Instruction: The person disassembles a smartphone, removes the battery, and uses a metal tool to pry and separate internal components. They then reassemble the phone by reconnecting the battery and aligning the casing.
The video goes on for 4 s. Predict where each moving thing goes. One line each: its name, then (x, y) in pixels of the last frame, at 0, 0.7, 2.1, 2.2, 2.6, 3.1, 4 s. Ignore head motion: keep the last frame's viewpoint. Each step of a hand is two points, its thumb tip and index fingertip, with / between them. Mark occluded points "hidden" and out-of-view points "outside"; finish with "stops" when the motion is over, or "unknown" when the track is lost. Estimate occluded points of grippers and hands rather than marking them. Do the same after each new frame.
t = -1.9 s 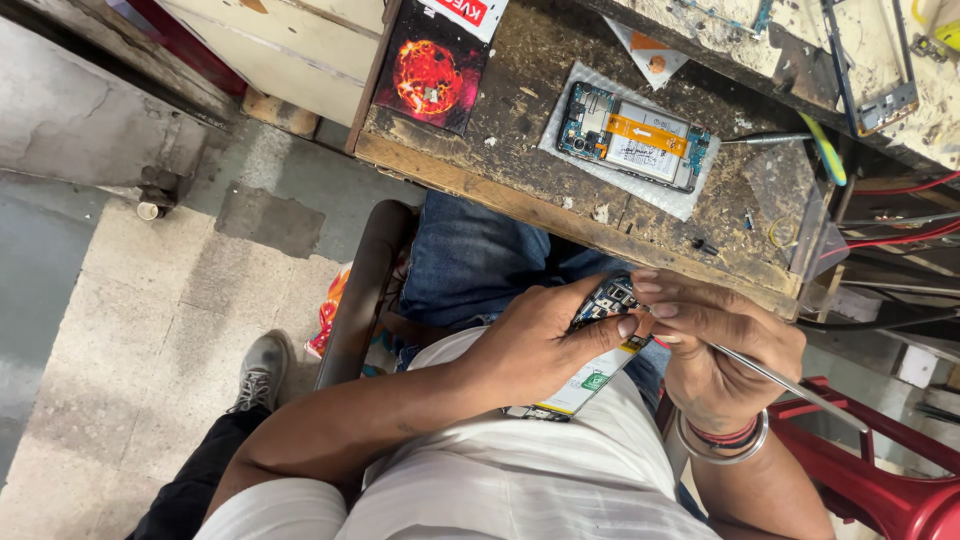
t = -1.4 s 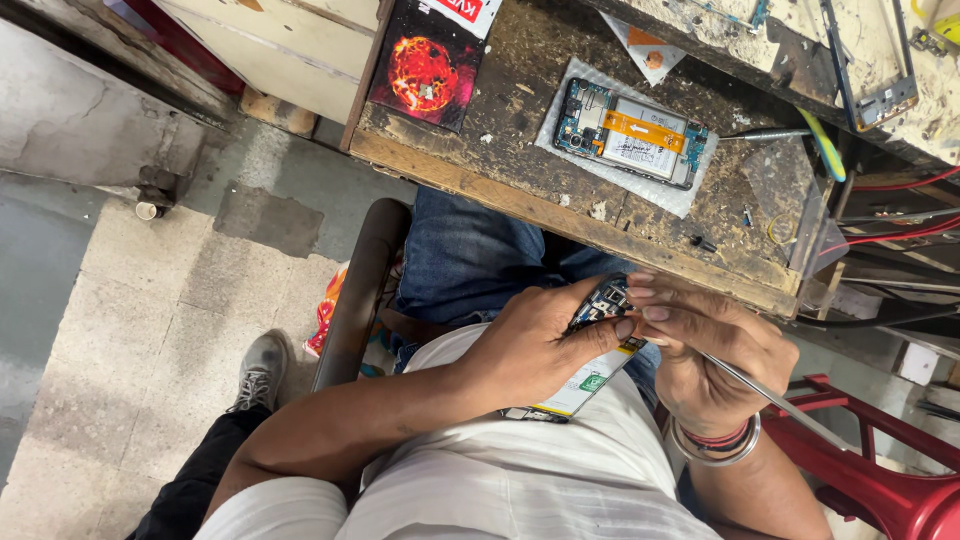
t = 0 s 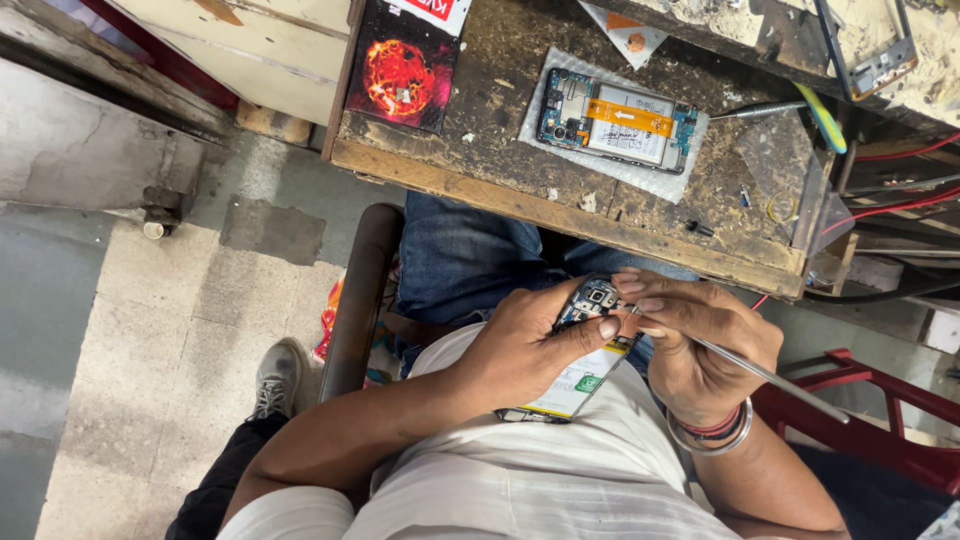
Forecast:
black smartphone with open back and yellow-edged battery: (576, 351) (572, 338) (560, 345) (558, 345) (562, 349) (562, 346) (567, 311)
long metal tweezers: (738, 361) (648, 360) (642, 376) (637, 375) (635, 372) (624, 370) (669, 283)
left hand: (616, 330)/(618, 309) (610, 322)/(613, 285) (604, 338)/(601, 300) (601, 340)/(599, 300) (602, 342)/(592, 316) (603, 332)/(606, 292) (589, 274)/(572, 269)
right hand: (647, 329)/(653, 304) (608, 306)/(612, 273) (598, 314)/(603, 282) (598, 313)/(603, 283) (604, 308)/(607, 285) (603, 302)/(610, 277) (606, 266)/(594, 272)

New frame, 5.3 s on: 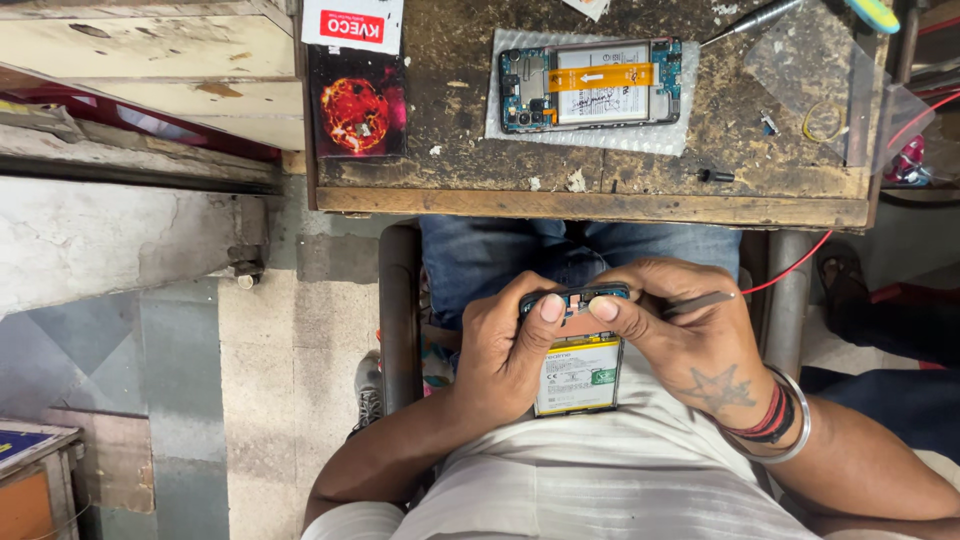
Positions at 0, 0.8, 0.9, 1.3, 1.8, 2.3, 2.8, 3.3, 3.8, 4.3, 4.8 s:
black smartphone with open back and yellow-edged battery: (576, 349) (575, 345) (574, 344) (580, 359) (579, 362) (588, 361) (596, 365) (597, 369) (599, 368) (598, 368) (603, 359)
long metal tweezers: (684, 307) (679, 293) (680, 291) (685, 319) (682, 325) (692, 323) (713, 321) (717, 326) (726, 322) (722, 324) (723, 315)
left hand: (559, 305)/(565, 307) (589, 308)/(571, 307) (585, 309)/(566, 307) (595, 332)/(573, 324) (598, 339)/(577, 328) (605, 340)/(581, 330) (575, 319)/(590, 317) (576, 326)/(580, 327) (570, 338)/(567, 344) (570, 336)/(560, 349) (599, 353)/(598, 324)
right hand: (598, 307)/(595, 293) (609, 292)/(589, 283) (607, 297)/(587, 286) (611, 325)/(595, 301) (607, 331)/(596, 308) (620, 321)/(611, 306) (640, 314)/(631, 298) (638, 320)/(630, 303) (649, 315)/(638, 297) (642, 315)/(632, 300) (649, 305)/(659, 263)

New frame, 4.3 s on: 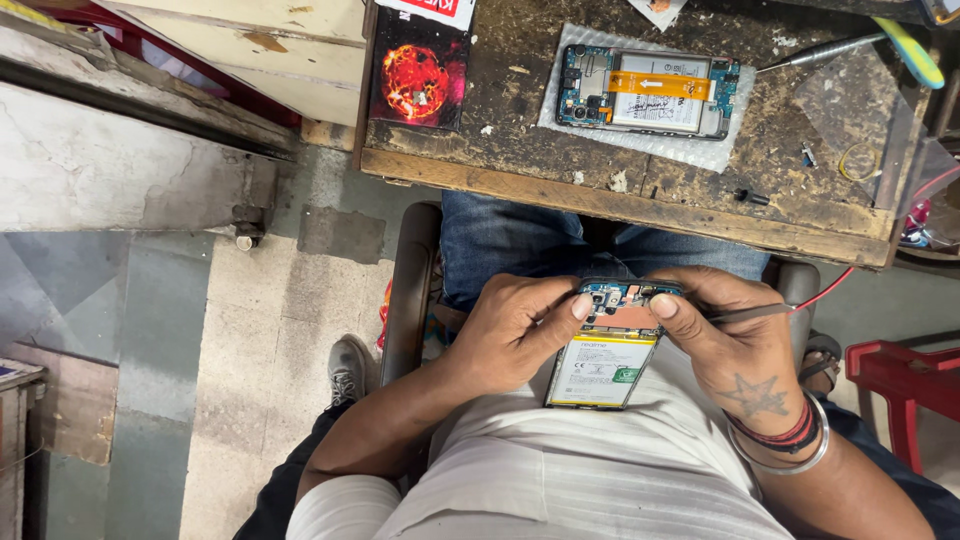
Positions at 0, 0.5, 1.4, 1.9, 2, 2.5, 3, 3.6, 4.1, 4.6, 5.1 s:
black smartphone with open back and yellow-edged battery: (607, 343) (615, 334) (606, 347) (605, 337) (603, 329) (601, 328) (599, 332) (600, 329) (600, 261) (660, 141) (593, 94)
long metal tweezers: (732, 316) (736, 305) (663, 386) (665, 372) (676, 365) (664, 360) (656, 363) (654, 357) (725, 329) (793, 209) (698, 199)
left hand: (588, 305)/(573, 321) (616, 323)/(617, 298) (622, 346)/(620, 313) (624, 334)/(624, 297) (621, 327)/(620, 288) (616, 333)/(614, 275) (617, 336)/(615, 277) (616, 340)/(625, 289) (601, 267)/(596, 186) (603, 94)/(651, 65) (613, 65)/(628, 14)
right hand: (656, 299)/(646, 286) (666, 289)/(680, 250) (646, 326)/(624, 288) (632, 317)/(628, 273) (636, 299)/(636, 258) (626, 293)/(631, 259) (626, 299)/(620, 261) (628, 289)/(627, 257) (656, 329)/(665, 278) (698, 203)/(697, 183) (639, 156)/(651, 131)

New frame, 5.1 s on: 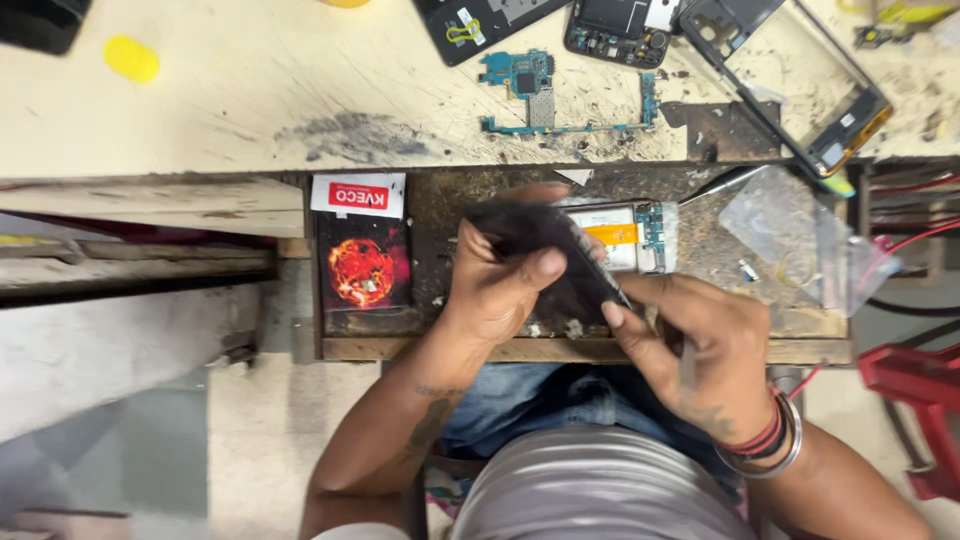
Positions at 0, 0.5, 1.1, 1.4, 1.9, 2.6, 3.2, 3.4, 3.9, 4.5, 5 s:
black smartphone with open back and yellow-edged battery: (552, 262) (552, 298) (530, 245) (520, 248) stops
long metal tweezers: (689, 354) (643, 413) (855, 295) (719, 250) (678, 241) (674, 242) (675, 245) (672, 240) (670, 238) stops
left hand: (565, 252)/(570, 187) (507, 286)/(498, 238) (535, 215)/(524, 204) (515, 222)/(500, 178) (508, 220)/(498, 178) (506, 223)/(496, 181) (507, 221)/(497, 182) (509, 218)/(499, 186) (510, 213)/(502, 202) (510, 219)/(500, 182) (506, 220)/(496, 180)
right hand: (615, 309)/(622, 282) (589, 353)/(595, 311) (867, 297)/(827, 293) (661, 261)/(681, 253) (629, 250)/(641, 244) (622, 250)/(640, 236) (621, 250)/(636, 243) (620, 244)/(635, 241) (618, 242)/(633, 239) (621, 241)/(635, 229) (619, 243)/(630, 231)

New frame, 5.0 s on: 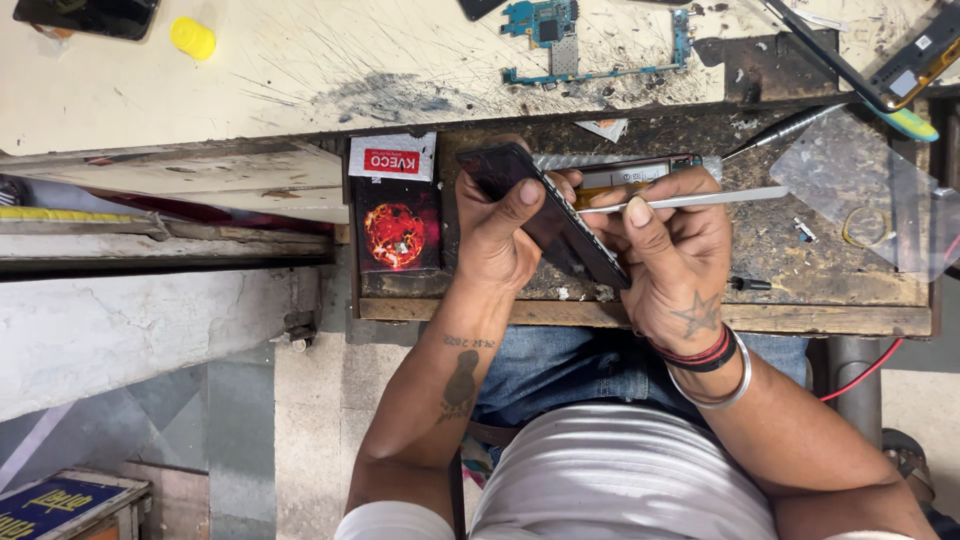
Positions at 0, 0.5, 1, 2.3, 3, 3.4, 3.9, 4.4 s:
black smartphone with open back and yellow-edged battery: (546, 214) (548, 211) (544, 216) outside outside outside (497, 105) (533, 200)
long metal tweezers: (682, 201) (681, 199) (676, 202) outside outside outside (729, 106) (696, 204)
left hand: (533, 189)/(526, 155) (534, 185)/(525, 147) (528, 188)/(520, 154) outside outside outside (481, 65)/(477, 34) (513, 172)/(511, 134)
right hand: (639, 207)/(651, 197) (637, 203)/(649, 194) (635, 205)/(644, 196) outside outside outside (672, 102)/(694, 90) (626, 206)/(645, 193)

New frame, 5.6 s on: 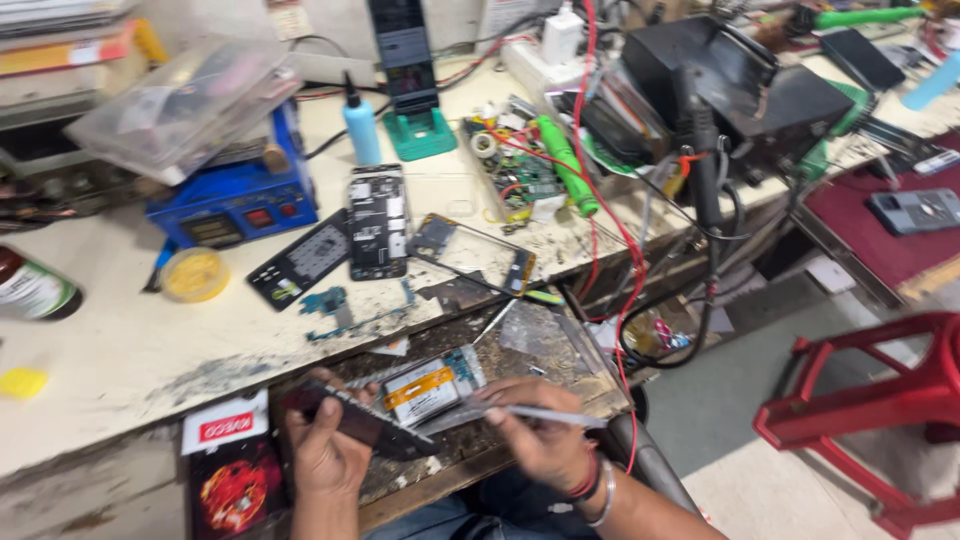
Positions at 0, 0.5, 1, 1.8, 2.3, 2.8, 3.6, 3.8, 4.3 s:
black smartphone with open back and yellow-edged battery: (363, 422) (385, 384) (366, 419) (373, 408) (367, 411) (370, 424) (361, 422) (362, 421) (362, 409)
long metal tweezers: (533, 413) (569, 320) (563, 345) (560, 330) (549, 332) (562, 348) (568, 352) stops
left hand: (334, 402)/(322, 375) (358, 356)/(347, 331) (335, 400)/(333, 364) (342, 383)/(338, 352) (333, 384)/(333, 357) (338, 401)/(337, 368) (329, 405)/(325, 369) (332, 404)/(327, 368) (315, 391)/(323, 371)
right hand: (492, 407)/(499, 403) (531, 323)/(535, 318) (520, 351)/(531, 352) (519, 337)/(523, 337) (515, 339)/(520, 341) (521, 354)/(527, 358) (525, 357)/(539, 361) stops

